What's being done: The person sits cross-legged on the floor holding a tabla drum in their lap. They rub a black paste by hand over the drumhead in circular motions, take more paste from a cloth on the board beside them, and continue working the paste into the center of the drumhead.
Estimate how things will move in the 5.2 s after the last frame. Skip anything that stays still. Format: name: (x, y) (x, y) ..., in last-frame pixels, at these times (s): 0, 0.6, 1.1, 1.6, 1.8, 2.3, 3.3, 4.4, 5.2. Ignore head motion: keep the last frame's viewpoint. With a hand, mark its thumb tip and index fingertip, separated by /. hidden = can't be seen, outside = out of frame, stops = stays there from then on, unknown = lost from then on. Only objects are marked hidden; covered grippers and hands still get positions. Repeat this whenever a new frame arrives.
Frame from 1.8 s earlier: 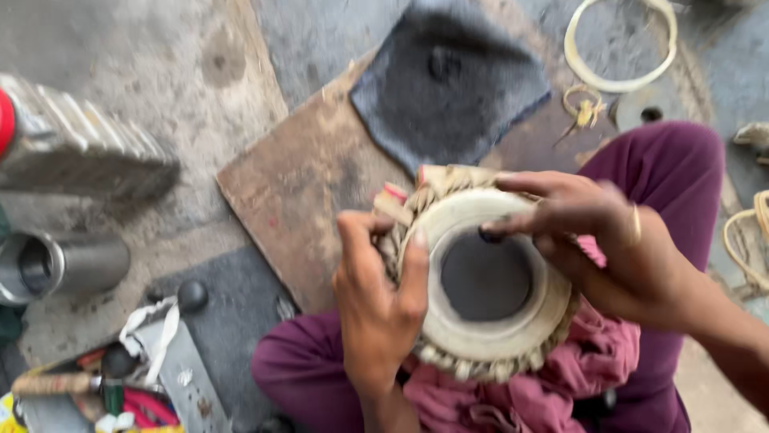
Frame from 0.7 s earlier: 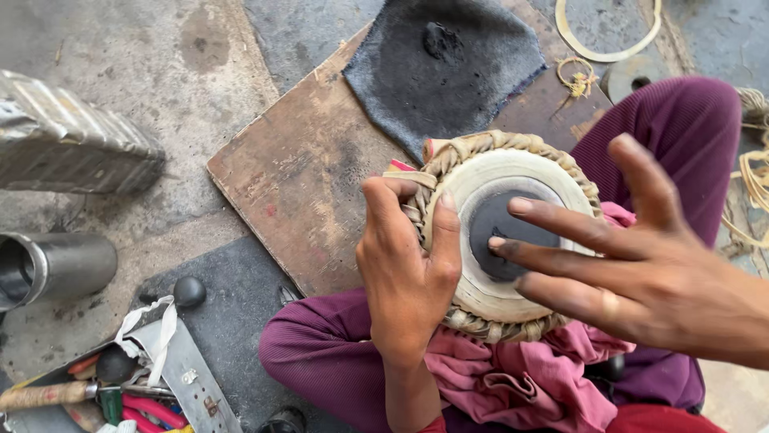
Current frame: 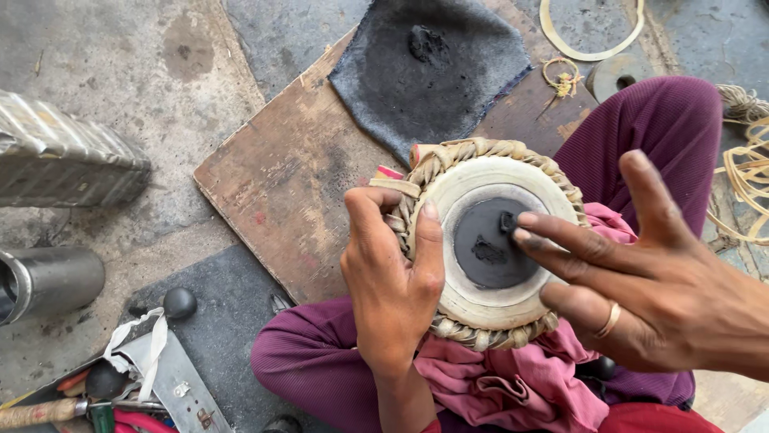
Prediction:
left hand: (428, 206)/(395, 201) (429, 205)/(396, 197) (432, 206)/(403, 197) (437, 210)/(415, 201) (435, 209)/(412, 202) (435, 214)/(410, 203) (424, 218)/(404, 211) (423, 212)/(407, 207) (428, 212)/(412, 212)
right hand: (562, 277)/(543, 263) (562, 277)/(565, 261) (564, 302)/(541, 259) (577, 279)/(535, 237) (572, 300)/(536, 263) (578, 289)/(540, 265) (542, 290)/(516, 252) (549, 293)/(525, 268) (542, 265)/(513, 236)

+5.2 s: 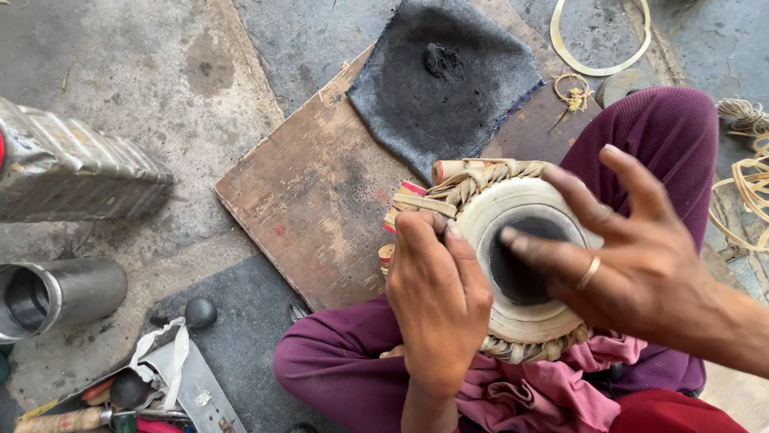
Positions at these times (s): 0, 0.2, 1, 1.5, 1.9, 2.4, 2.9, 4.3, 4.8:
tabla drum: (514, 257) (516, 258) (519, 260) (519, 265) (518, 264) (499, 234) (514, 243) (523, 249) (517, 248)
left hand: (452, 231)/(437, 230) (451, 232)/(435, 232) (452, 246)/(437, 243) (459, 264)/(442, 254) (460, 261)/(442, 251) (421, 278)/(401, 261) (464, 227)/(447, 168) (466, 241)/(455, 204) (465, 249)/(457, 205)
right hand: (559, 280)/(533, 253) (570, 302)/(547, 266) (558, 312)/(536, 284) (563, 330)/(545, 305) (574, 276)/(566, 244) (561, 210)/(558, 174) (576, 296)/(539, 267) (559, 268)/(540, 238) (552, 277)/(538, 251)

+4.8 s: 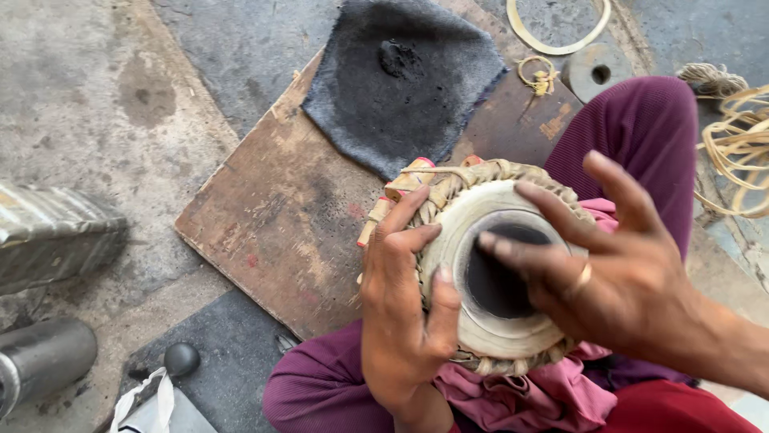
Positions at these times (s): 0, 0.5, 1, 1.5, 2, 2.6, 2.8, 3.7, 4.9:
tabla drum: (497, 265) (500, 265) (502, 265) (457, 271) (462, 279) (462, 280) (462, 274) (461, 278) (425, 281)
pink cloth: (529, 395) (529, 395) (529, 395) (529, 395) (529, 395) (529, 395) (529, 395) (529, 395) (519, 354)
left hand: (444, 272)/(430, 225) (443, 274)/(431, 229) (442, 266)/(427, 227) (358, 314)/(350, 312) (407, 270)/(397, 210) (402, 266)/(394, 211) (403, 259)/(391, 212) (399, 264)/(388, 229) (342, 275)/(329, 212)
right hand: (537, 284)/(520, 261) (534, 324)/(515, 297) (558, 302)/(565, 262) (503, 214)/(500, 187) (513, 316)/(485, 298) (528, 313)/(479, 287) (508, 296)/(461, 278) (532, 279)/(499, 251) (564, 354)/(549, 343)

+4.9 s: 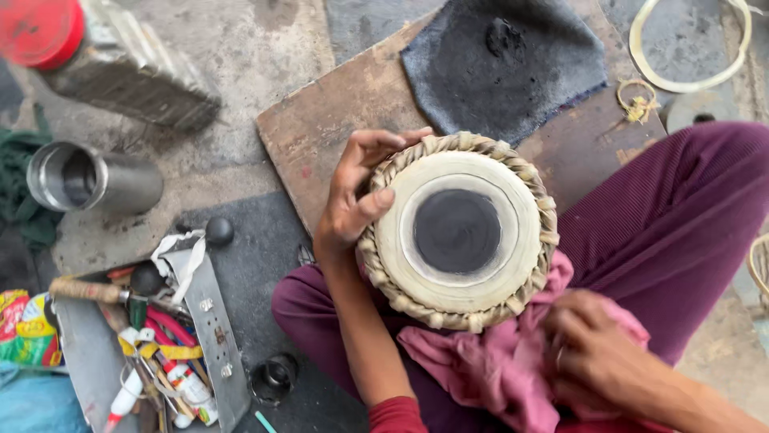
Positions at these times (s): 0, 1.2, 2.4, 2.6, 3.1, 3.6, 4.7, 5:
tabla drum: (458, 231) (441, 217) (501, 249) (500, 256) (506, 255) (508, 254) (515, 256) (517, 256)
pink cloth: (511, 361) (467, 324) (449, 352) stops
left hand: (390, 194)/(399, 142) (372, 177)/(381, 130) (442, 201)/(480, 156) (438, 211)/(473, 170) (449, 218)/(484, 175) stops
right hand: (555, 377)/(544, 362) (481, 333)/(469, 316) (571, 278)/(536, 254) (572, 300)/(548, 264) (567, 300)/(545, 272) (555, 325)/(530, 309) (567, 304)/(563, 278) (547, 324)/(528, 312)

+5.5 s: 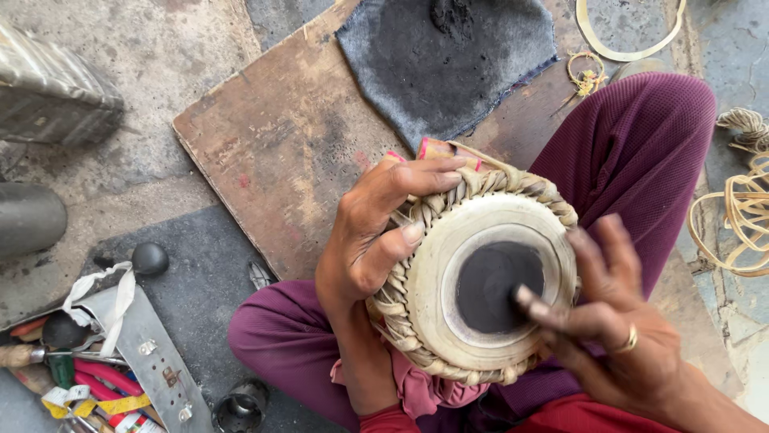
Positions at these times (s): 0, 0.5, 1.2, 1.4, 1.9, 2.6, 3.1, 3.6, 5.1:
tabla drum: (481, 272) (466, 266) (477, 253) (492, 237) (496, 241) (495, 243) (498, 247) (497, 245) (490, 246)
left hand: (411, 238)/(444, 184) (387, 234)/(421, 174) (399, 203)/(437, 144) (402, 174)/(422, 142) (446, 203)/(436, 152) (452, 210)/(443, 160) (450, 212)/(441, 166) (450, 215)/(441, 165) (449, 222)/(439, 168)
right hand: (530, 305)/(527, 289) (528, 257)/(522, 240) (559, 162)/(563, 124) (546, 261)/(521, 250) (539, 292)/(512, 273) (542, 304)/(520, 285) (561, 319)/(535, 298) (537, 304)/(509, 274) (556, 275)/(543, 248)

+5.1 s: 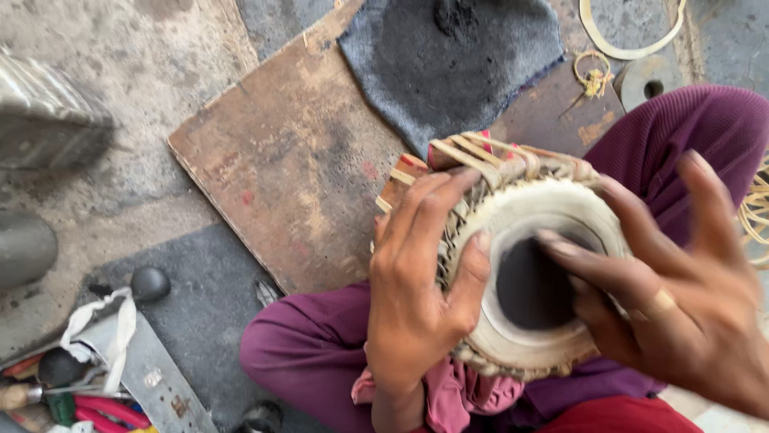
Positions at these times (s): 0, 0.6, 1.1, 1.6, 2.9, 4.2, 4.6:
left hand: (479, 238)/(465, 181) (476, 238)/(462, 179) (476, 235)/(461, 175) (467, 233)/(452, 174) (456, 212)/(463, 170) (446, 207)/(461, 164) (448, 206)/(461, 170)
right hand: (584, 284)/(572, 258) (554, 318)/(537, 287) (568, 343)/(553, 324) (577, 267)/(561, 247) (588, 309)/(566, 292) (596, 306)/(571, 276) (579, 335)/(550, 307)

